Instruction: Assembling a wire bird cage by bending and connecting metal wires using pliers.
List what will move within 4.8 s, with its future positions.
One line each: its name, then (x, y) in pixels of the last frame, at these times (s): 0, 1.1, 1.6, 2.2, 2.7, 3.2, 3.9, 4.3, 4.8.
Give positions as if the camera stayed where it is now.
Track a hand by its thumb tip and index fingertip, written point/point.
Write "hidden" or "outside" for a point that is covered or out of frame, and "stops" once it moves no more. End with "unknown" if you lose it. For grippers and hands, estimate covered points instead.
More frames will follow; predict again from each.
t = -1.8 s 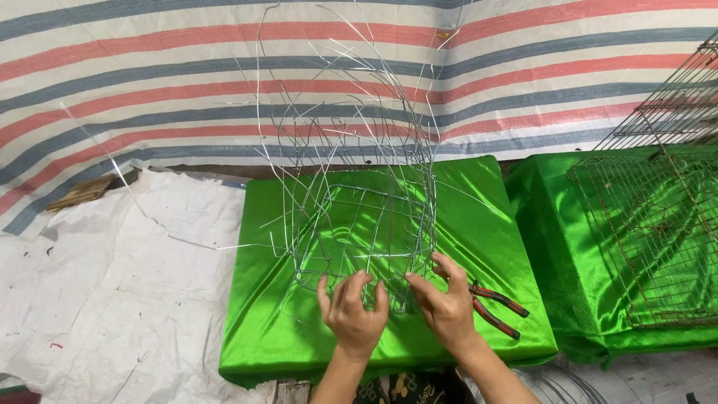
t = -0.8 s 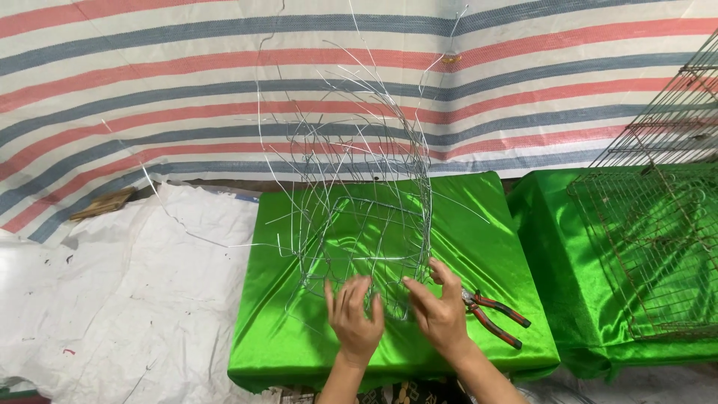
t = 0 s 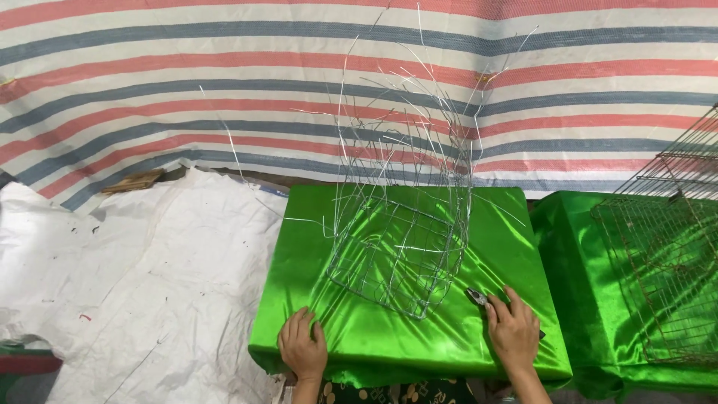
left hand: (315, 322)/(313, 314) (317, 325)/(318, 317) (318, 323)/(318, 314) (325, 314)/(325, 299) (397, 271)/(396, 248) (412, 284)/(407, 257) (418, 264)/(416, 238) (423, 281)/(422, 253) (398, 278)/(380, 244)
right hand: (485, 308)/(491, 295) (483, 302)/(489, 290) (482, 302)/(487, 290) (502, 285)/(501, 272) (429, 260)/(422, 243) (415, 244)/(416, 263) (416, 228)/(420, 252) (418, 254)/(417, 232) (425, 285)/(423, 271)

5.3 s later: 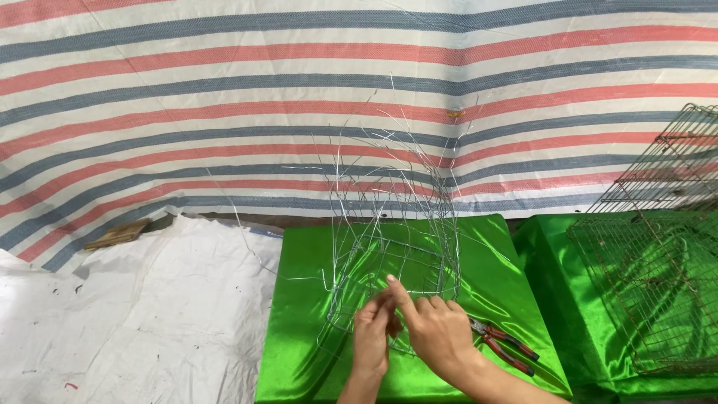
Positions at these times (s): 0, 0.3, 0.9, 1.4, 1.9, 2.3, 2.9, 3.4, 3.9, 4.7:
right hand: (418, 308)/(393, 278) (401, 310)/(396, 275) (419, 315)/(399, 280) (397, 310)/(393, 268) (398, 313)/(392, 274) (409, 320)/(402, 294) (426, 304)/(424, 288) (423, 292)/(409, 279) (419, 294)/(411, 277) (395, 305)/(405, 257)

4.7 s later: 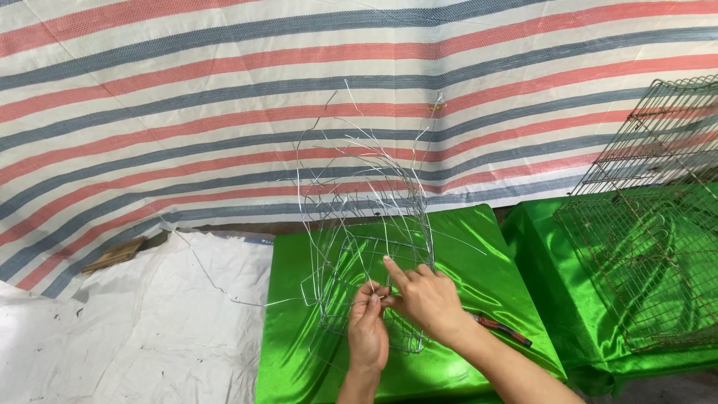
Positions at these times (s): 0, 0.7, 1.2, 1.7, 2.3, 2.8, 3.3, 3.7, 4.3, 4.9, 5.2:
unfinished silver wire cage: (368, 258) (369, 257) (372, 255) (371, 254) (365, 260) (367, 252) (369, 254) (376, 253) (384, 253) stops
left hand: (376, 296)/(380, 285) (371, 291)/(379, 277) (385, 296)/(377, 269) (395, 294)/(398, 279) (397, 295)/(402, 289) (329, 313)/(326, 292) (349, 293)/(344, 278) (334, 317)/(333, 307) (356, 305)/(339, 294) (353, 302)/(345, 288) (351, 307)/(340, 292)
right hand: (380, 304)/(387, 256) (409, 297)/(408, 271) (407, 288)/(398, 269) (403, 286)/(401, 263) (387, 284)/(387, 254) (393, 283)/(391, 256) (359, 301)/(361, 292) (373, 293)/(379, 301) (360, 302)/(372, 296) (366, 305)/(370, 295) (372, 297)/(375, 291)

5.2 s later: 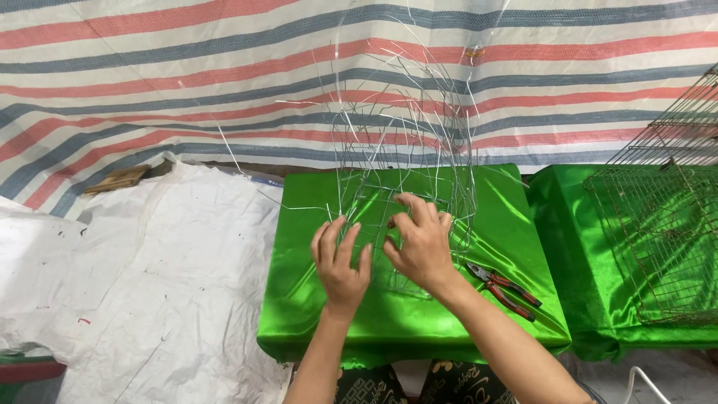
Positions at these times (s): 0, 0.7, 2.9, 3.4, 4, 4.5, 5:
left hand: (369, 242)/(360, 226) (373, 293)/(357, 275) unknown
right hand: (391, 235)/(395, 229) (449, 265)/(458, 246) (475, 273)/(479, 265) (475, 273)/(479, 266) (475, 275)/(479, 267) (474, 272)/(478, 267) (522, 236)/(523, 223)

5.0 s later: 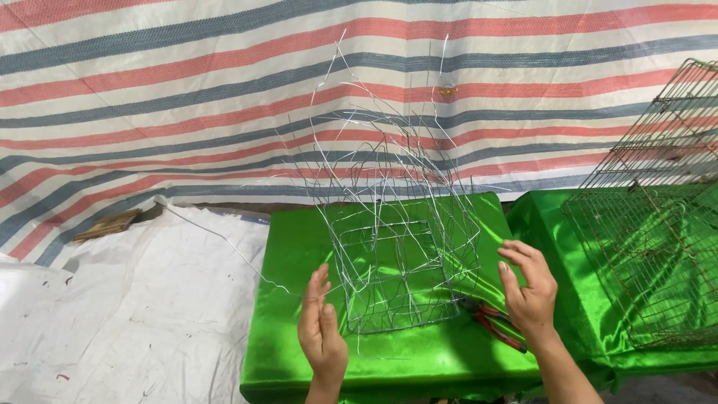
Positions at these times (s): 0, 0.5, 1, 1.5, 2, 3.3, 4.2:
unfinished silver wire cage: (390, 236) (390, 238) (396, 235) (389, 233) (390, 236) (377, 253) (369, 241)
left hand: (328, 305)/(317, 274) (343, 293)/(335, 269) (362, 292)/(349, 274) (345, 284)/(338, 265) (343, 315)/(337, 305) (354, 286)/(346, 283) (295, 245)/(306, 243)
right hand: (500, 265)/(500, 252) (412, 291)/(411, 281) (420, 291)/(416, 276) (433, 278)/(431, 262) (427, 284)/(425, 270) (481, 259)/(480, 240) (437, 199)/(424, 201)

